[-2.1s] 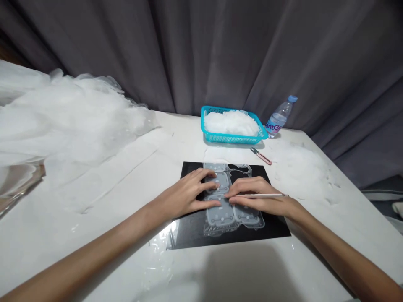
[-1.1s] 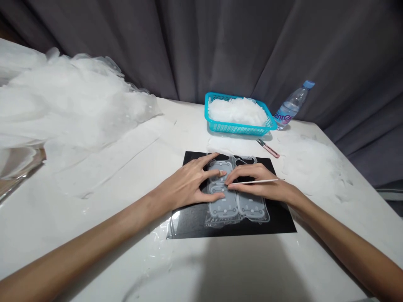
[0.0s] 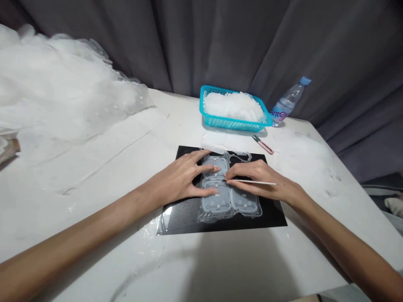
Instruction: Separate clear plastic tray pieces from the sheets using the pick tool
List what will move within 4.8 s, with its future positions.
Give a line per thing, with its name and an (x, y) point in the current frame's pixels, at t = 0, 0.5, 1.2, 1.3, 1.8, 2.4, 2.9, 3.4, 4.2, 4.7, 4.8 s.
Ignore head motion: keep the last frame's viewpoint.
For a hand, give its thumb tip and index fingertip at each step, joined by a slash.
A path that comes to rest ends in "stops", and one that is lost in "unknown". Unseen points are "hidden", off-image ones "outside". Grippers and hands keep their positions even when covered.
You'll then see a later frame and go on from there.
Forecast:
white pick tool: (251, 182) (249, 182) (254, 182) (251, 182) (250, 185) (259, 174) (255, 181) (253, 199) (254, 171) (225, 173) (225, 191)
clear plastic tray piece: (215, 166) (215, 166) (215, 166) (215, 166) (215, 166) (215, 166) (215, 166) (215, 166) (210, 164) (209, 176) (208, 178)
left hand: (217, 194)/(218, 169) (216, 193)/(217, 169) (215, 194)/(217, 169) (214, 194)/(217, 170) (216, 194)/(217, 170) (216, 193)/(218, 169) (216, 193)/(217, 169) (220, 190)/(217, 153) (213, 161)/(200, 176) (210, 169)/(201, 176) (209, 167)/(200, 176)
right hand: (231, 183)/(225, 185) (229, 184)/(223, 185) (233, 184)/(227, 186) (232, 185)/(225, 186) (230, 184)/(224, 186) (235, 180)/(231, 182) (231, 183)/(226, 184) (219, 184)/(215, 180) (225, 170)/(217, 172) (212, 162)/(213, 165) (205, 183)/(210, 173)

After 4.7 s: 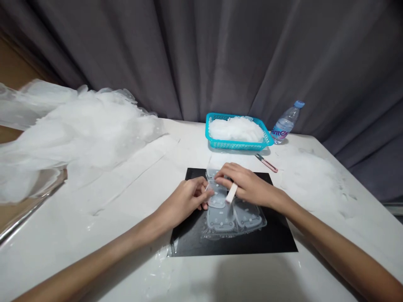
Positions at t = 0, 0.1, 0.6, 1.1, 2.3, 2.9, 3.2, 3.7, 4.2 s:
white pick tool: (232, 193) (232, 211) (225, 212) (229, 203) (228, 184) (229, 179) (225, 180) (249, 187) hidden
clear plastic tray sheet: (233, 208) (230, 212) (225, 212) (232, 211) (235, 207) (237, 206) (236, 203) (237, 207) (237, 207)
clear plastic tray piece: (217, 195) (216, 197) (213, 187) (216, 185) (217, 200) (220, 201) (228, 200) (224, 188) (221, 189)
left hand: (217, 189)/(210, 195) (217, 187)/(209, 196) (213, 180)/(206, 191) (214, 182)/(212, 190) (220, 187)/(215, 195) (217, 197)/(221, 201) (223, 209)/(224, 215) (226, 182)/(220, 184) (228, 188)/(222, 180)
right hand: (219, 182)/(221, 185) (213, 203)/(218, 193) (219, 189)/(221, 194) (223, 185)/(226, 192) (217, 180)/(214, 183) (220, 181)/(223, 183) (221, 171)/(224, 173) (242, 195)/(241, 182) (234, 197)/(232, 194)

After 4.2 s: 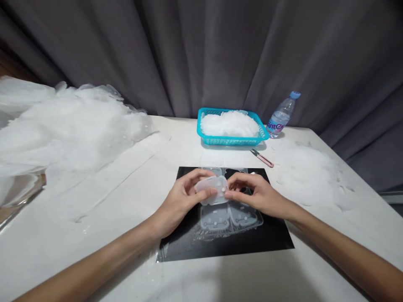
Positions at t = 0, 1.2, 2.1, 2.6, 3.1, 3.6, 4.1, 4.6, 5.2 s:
red-handled snips: (263, 158) (261, 156) (241, 185) (236, 190) (235, 192) (233, 194) (232, 192) (250, 168) (258, 153)
clear plastic tray piece: (212, 190) (224, 197) (219, 195) (216, 198) (216, 199) (215, 201) (216, 201) (219, 197) (222, 193)
left hand: (220, 189)/(214, 180) (220, 204)/(224, 204) (216, 200)/(220, 201) (216, 202)/(219, 203) (217, 204)/(219, 206) (216, 205)/(219, 208) (218, 206)/(220, 210) (216, 204)/(217, 204) (216, 199)/(217, 186)
right hand: (226, 197)/(225, 194) (266, 160)/(269, 162) (243, 188)/(233, 182) (243, 193)/(227, 182) (243, 195)/(227, 185) (242, 196)/(225, 187) (242, 193)/(226, 186) (249, 168)/(237, 164) (260, 153)/(259, 154)

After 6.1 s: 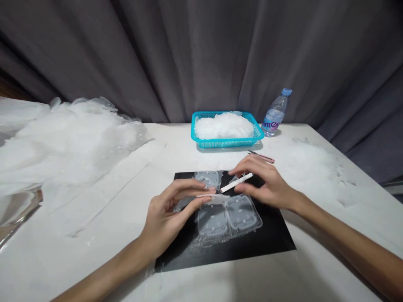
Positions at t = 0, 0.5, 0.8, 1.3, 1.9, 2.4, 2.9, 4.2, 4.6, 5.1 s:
white pick tool: (236, 182) (236, 182) (236, 182) (236, 182) (236, 182) (232, 182) (274, 157) (270, 213) (269, 212) (272, 215)
clear plastic tray sheet: (226, 210) (226, 210) (226, 210) (226, 210) (226, 210) (219, 204) (218, 190) stops
clear plastic tray piece: (213, 196) (217, 196) (215, 186) (209, 170) (204, 127) hidden hidden hidden hidden hidden
clear plastic tray piece: (242, 215) (242, 215) (242, 215) (242, 215) (242, 215) (242, 215) (233, 199) (230, 196) stops
left hand: (207, 200)/(205, 187) (207, 200)/(210, 198) (194, 180)/(181, 189) (204, 204)/(206, 191) (219, 241)/(220, 196) (213, 223)/(216, 188) (214, 210)/(224, 194) (230, 240)/(240, 216) stops
right hand: (236, 185)/(233, 174) (228, 195)/(225, 196) (228, 179)/(228, 183) (222, 162)/(225, 164) (203, 114)/(210, 117) (238, 183)/(241, 176) (278, 172)/(286, 177) (244, 215)/(241, 218) stops

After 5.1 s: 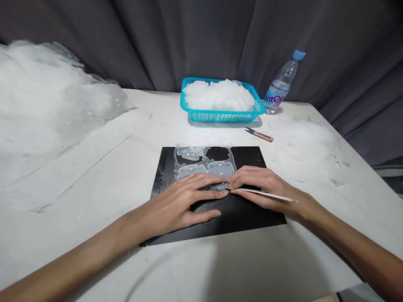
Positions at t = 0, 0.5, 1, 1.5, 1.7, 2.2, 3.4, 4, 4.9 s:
white pick tool: (264, 194) (273, 193) (256, 205) (272, 129) (277, 141) (271, 176) (238, 162) (236, 178) (243, 175)
clear plastic tray sheet: (206, 169) (206, 169) (206, 169) (210, 163) (210, 162) (206, 160) (214, 162) (213, 160) (211, 158)
clear plastic tray piece: (220, 172) (220, 172) (220, 172) (216, 171) (213, 170) (218, 178) (223, 184) (205, 176) (211, 190)
left hand: (219, 215)/(232, 194) (217, 214)/(232, 193) (211, 211)/(227, 193) (210, 214)/(224, 194) (209, 195)/(211, 180) (228, 172)/(221, 175) (220, 185)/(218, 191) (217, 170)/(199, 165) (228, 195)/(216, 182)
right hand: (238, 192)/(233, 196) (245, 192)/(240, 196) (233, 196)/(223, 189) (244, 127)/(240, 133) (237, 143)/(232, 149) (236, 191)/(226, 193) (230, 154)/(231, 159) (224, 178)/(226, 173) (236, 167)/(231, 164)

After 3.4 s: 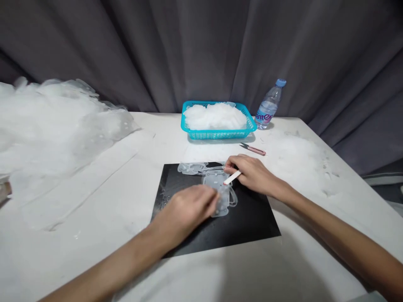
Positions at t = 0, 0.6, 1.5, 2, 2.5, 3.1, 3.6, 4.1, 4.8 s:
white pick tool: (232, 178) (230, 193) (237, 190) (242, 197) (246, 166) (206, 100) (245, 191) (230, 200) (231, 206)
clear plastic tray sheet: (212, 178) (210, 176) (209, 175) (206, 172) (208, 177) (205, 184) (199, 186) (199, 182) (199, 182)
clear plastic tray piece: (218, 200) (203, 193) (208, 206) (208, 193) (216, 161) (212, 114) hidden hidden hidden
left hand: (216, 200)/(216, 205) (214, 185)/(198, 181) (224, 210)/(214, 197) (219, 196)/(210, 191) (217, 205)/(223, 191) (202, 210)/(201, 209) (189, 217)/(205, 209) (189, 223)/(204, 207) (190, 221)/(204, 206)
right hand: (226, 169)/(228, 174) (221, 193)/(223, 188) (232, 181)/(228, 179) (224, 196)/(225, 191) (230, 157)/(233, 160) (207, 99)/(207, 101) (225, 183)/(216, 192) (208, 204)/(206, 206) (207, 208)/(205, 209)

